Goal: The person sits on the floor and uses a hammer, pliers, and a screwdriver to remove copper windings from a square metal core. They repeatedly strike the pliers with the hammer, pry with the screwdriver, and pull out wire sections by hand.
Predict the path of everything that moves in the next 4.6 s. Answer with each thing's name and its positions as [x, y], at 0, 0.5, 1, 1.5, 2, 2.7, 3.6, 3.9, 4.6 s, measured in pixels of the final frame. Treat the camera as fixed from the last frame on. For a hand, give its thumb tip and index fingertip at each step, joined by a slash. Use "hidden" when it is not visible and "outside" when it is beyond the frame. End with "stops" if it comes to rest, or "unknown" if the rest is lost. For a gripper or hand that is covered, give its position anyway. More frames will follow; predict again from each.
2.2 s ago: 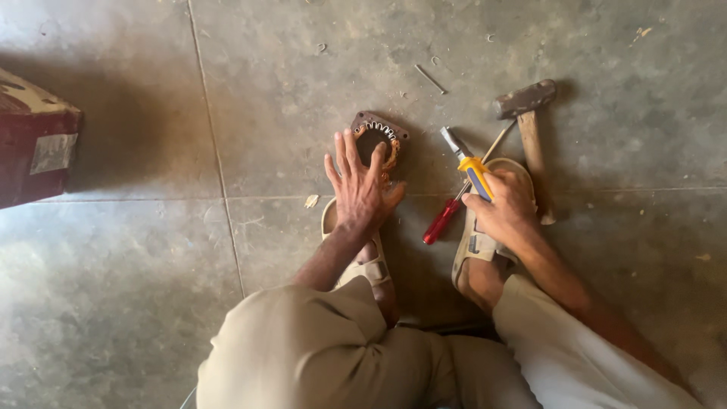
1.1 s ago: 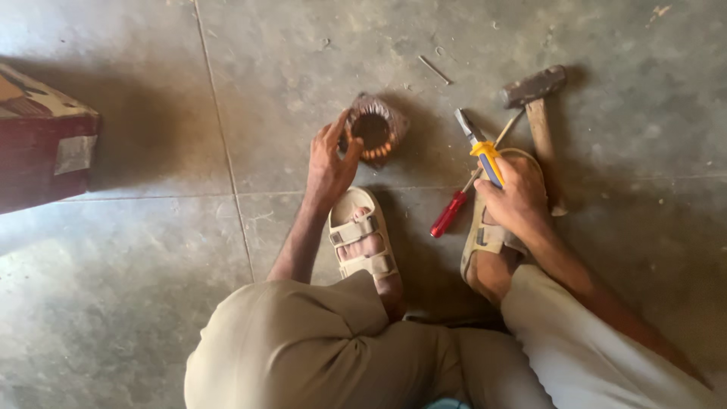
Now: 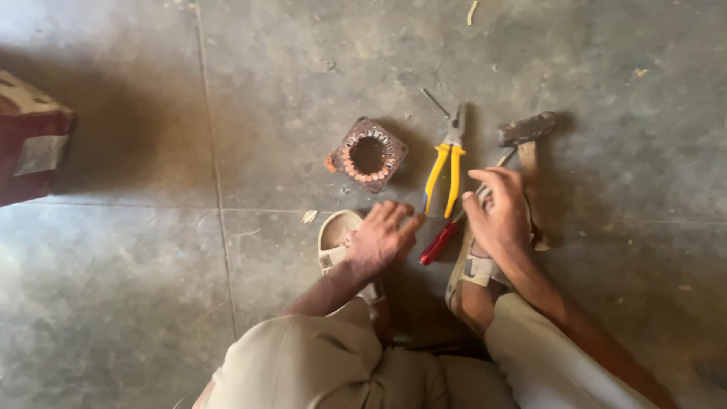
yellow-handled pliers: [450, 151] [448, 152] [445, 169] [358, 203] [380, 226] [388, 230] [388, 221] [384, 217] [383, 213]
thin metal nail: [435, 102] [435, 102] [434, 102] [400, 142] [390, 162] [400, 171] [432, 181] [423, 170] [417, 161]
left hand: [410, 234]/[424, 215] [459, 199]/[439, 167] [446, 194]/[427, 196] [371, 240]/[366, 231] [386, 266]/[381, 252] [386, 264]/[382, 258] [385, 259]/[377, 238] [383, 256]/[375, 241] [380, 249]/[372, 230]
right hand: [468, 195]/[475, 175] [472, 190]/[476, 172] [446, 105]/[452, 98] [417, 151]/[416, 147] [412, 194]/[415, 175] [426, 193]/[424, 179] [441, 167]/[430, 167] [441, 169]/[444, 156] [436, 171]/[437, 163]

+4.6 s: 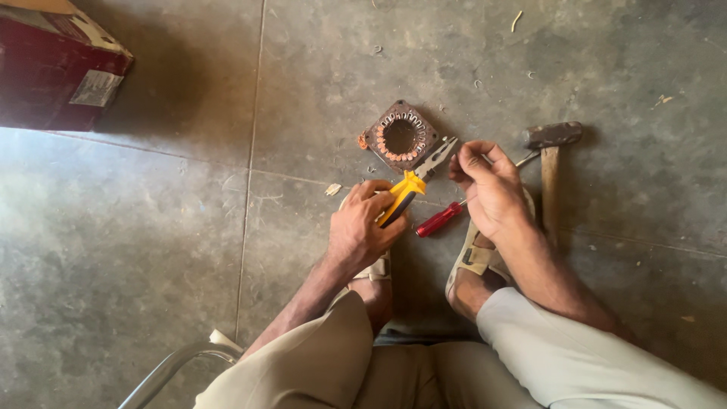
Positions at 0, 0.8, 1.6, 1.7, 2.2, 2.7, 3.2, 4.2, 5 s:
yellow-handled pliers: [412, 182] [369, 132] [368, 136] [369, 136] [371, 140] [372, 141] [374, 140] [373, 143] [303, 173]
wooden-handled hammer: [550, 159] [550, 159] [550, 159] [551, 160] [553, 152] [446, 119] [431, 119] [434, 133] [542, 138]
left hand: [402, 218]/[397, 201] [368, 168]/[341, 129] [368, 170]/[347, 135] [367, 171]/[347, 135] [370, 174]/[348, 137] [367, 171]/[349, 136] [356, 165]/[350, 135] [357, 173]/[352, 136] [310, 202]/[301, 199]
right hand: [465, 155]/[467, 149] [545, 184]/[572, 168] [535, 189]/[565, 174] [535, 190]/[565, 177] [546, 177]/[562, 174] [446, 162]/[460, 178] [436, 153]/[463, 163] [443, 172]/[459, 183] [485, 169]/[495, 146]

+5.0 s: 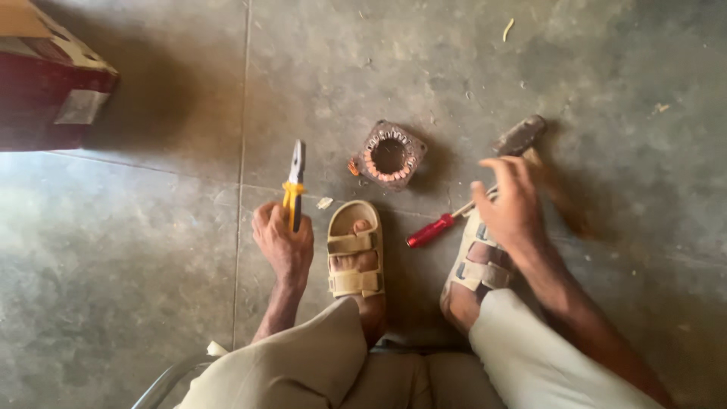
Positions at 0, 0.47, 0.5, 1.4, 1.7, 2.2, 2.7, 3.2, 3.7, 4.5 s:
square metal stator core with copper windings: [390, 155] [387, 158] [389, 157] [391, 189] [395, 185] [388, 182] [383, 178] [369, 176] [360, 186] [365, 185]
red-handled screwdriver: [460, 211] [460, 211] [460, 211] [460, 211] [460, 211] [460, 211] [459, 210] [477, 229] [485, 223] [463, 227]
left hand: [301, 218]/[291, 215] [399, 196]/[349, 150] [410, 193]/[356, 144] [355, 185]/[405, 193] [365, 177]/[409, 183] [368, 171]/[391, 193] [380, 168]/[363, 157] [351, 151]/[364, 162] [329, 170]/[349, 173] [341, 167]/[354, 166]
right hand: [476, 185]/[485, 162] [380, 146]/[379, 129] [378, 145]/[378, 131] [502, 182]/[509, 169] [443, 201]/[446, 188] [520, 183]/[539, 167] [434, 222]/[448, 213] [458, 244]/[468, 225] [481, 267]/[489, 191] [477, 248]/[465, 217]

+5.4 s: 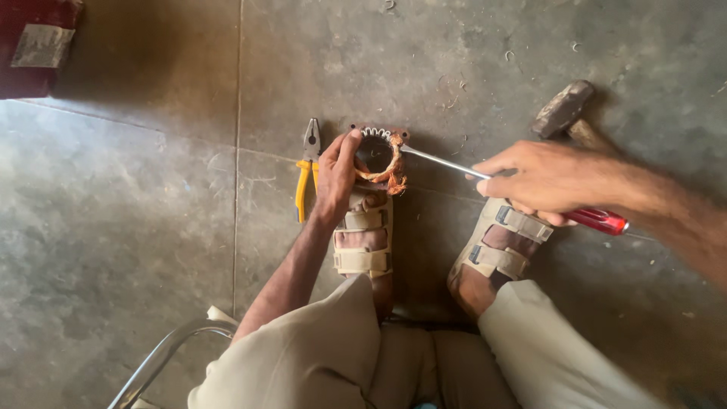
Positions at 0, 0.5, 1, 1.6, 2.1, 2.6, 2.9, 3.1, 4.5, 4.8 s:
square metal stator core with copper windings: [376, 157] [377, 152] [377, 152] [362, 149] [361, 147] [361, 148] [360, 147] [360, 147] [364, 143] [365, 143]
red-handled screwdriver: [511, 184] [492, 154] [467, 204] [480, 203] [458, 229] [456, 225] [460, 228] [454, 225] [323, 208] [380, 226]
left hand: [354, 135]/[368, 139] [358, 126]/[365, 144] [358, 125]/[363, 144] [390, 182]/[345, 118] [377, 177]/[344, 113] [377, 185]/[345, 115] [380, 187]/[345, 113] [379, 187]/[344, 119] [379, 174]/[347, 118] [379, 175]/[347, 114]
right hand: [481, 190]/[470, 181] [470, 170]/[466, 163] [457, 216]/[450, 201] [456, 215]/[453, 195] [459, 243]/[455, 220] [457, 234]/[449, 207] [452, 234]/[448, 216] [442, 227]/[442, 211] [360, 218]/[367, 234] [399, 219]/[398, 224]

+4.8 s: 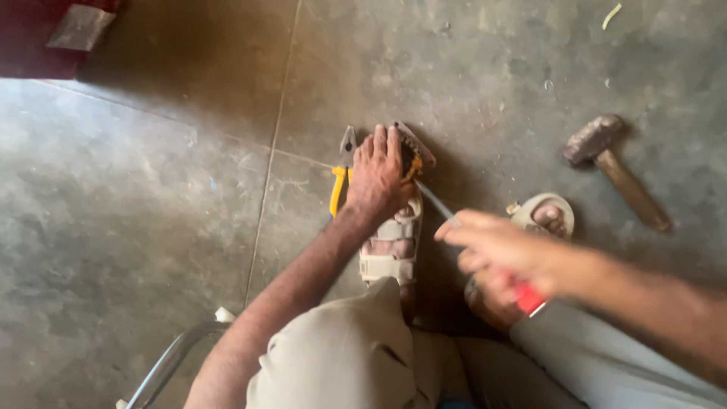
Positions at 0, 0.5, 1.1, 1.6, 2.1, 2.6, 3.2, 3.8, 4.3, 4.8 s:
square metal stator core with copper windings: [403, 155] [403, 151] [400, 142] [400, 146] [402, 145] [403, 147] [457, 160] [478, 180] [494, 227] [478, 219]
red-handled screwdriver: [477, 244] [483, 224] [431, 213] [425, 224] [489, 203] [580, 220] [519, 210] [553, 195] [554, 173] [554, 173]
left hand: [414, 187]/[389, 125] [416, 195]/[393, 124] [406, 182]/[390, 125] [420, 181]/[391, 118] [422, 182]/[392, 119] [421, 182]/[394, 119] [459, 183]/[424, 107] [487, 194]/[428, 125] [496, 246]/[454, 161] [481, 234]/[442, 171]
right hand: [450, 233]/[443, 237] [478, 216]/[452, 222] [405, 198]/[416, 209] [399, 212]/[403, 219] [466, 202]/[479, 206] [588, 238]/[595, 230] [516, 236]/[525, 201] [549, 220]/[560, 197] [511, 214]/[513, 205] [505, 198]/[497, 192]

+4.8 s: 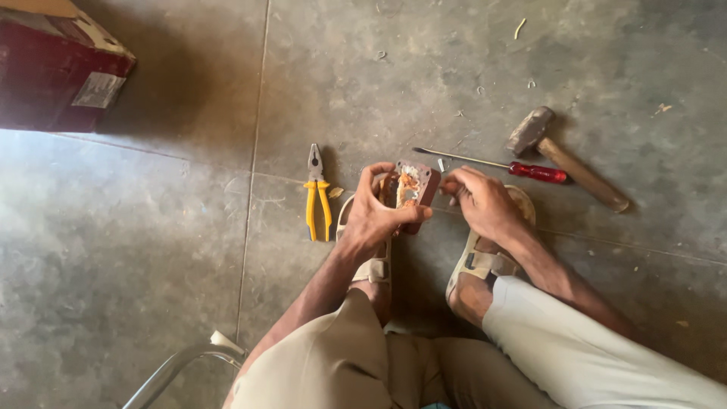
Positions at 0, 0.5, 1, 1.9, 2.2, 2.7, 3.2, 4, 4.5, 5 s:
square metal stator core with copper windings: [410, 195] [394, 176] [388, 165] [388, 165] [394, 159] [399, 130] [400, 129] stops
yellow-handled pliers: [316, 185] [316, 185] [316, 185] [429, 153] [454, 195] [436, 191] [432, 175] [432, 168] stops
left hand: [424, 214]/[390, 168] [409, 201]/[383, 159] [358, 156]/[336, 139] [427, 139]/[422, 111] [406, 207]/[385, 135] [403, 168]/[392, 98] [402, 167]/[393, 97] [405, 155]/[399, 93] [405, 138]/[410, 94] [397, 128]/[398, 85]
right hand: [457, 190]/[449, 186] [450, 205]/[450, 182] [453, 213]/[453, 203] [429, 196]/[416, 177] [457, 218]/[480, 199] [438, 215]/[435, 211] [430, 200]/[426, 194] [435, 195]/[445, 191] [434, 196]/[449, 198] [423, 195]/[447, 172]

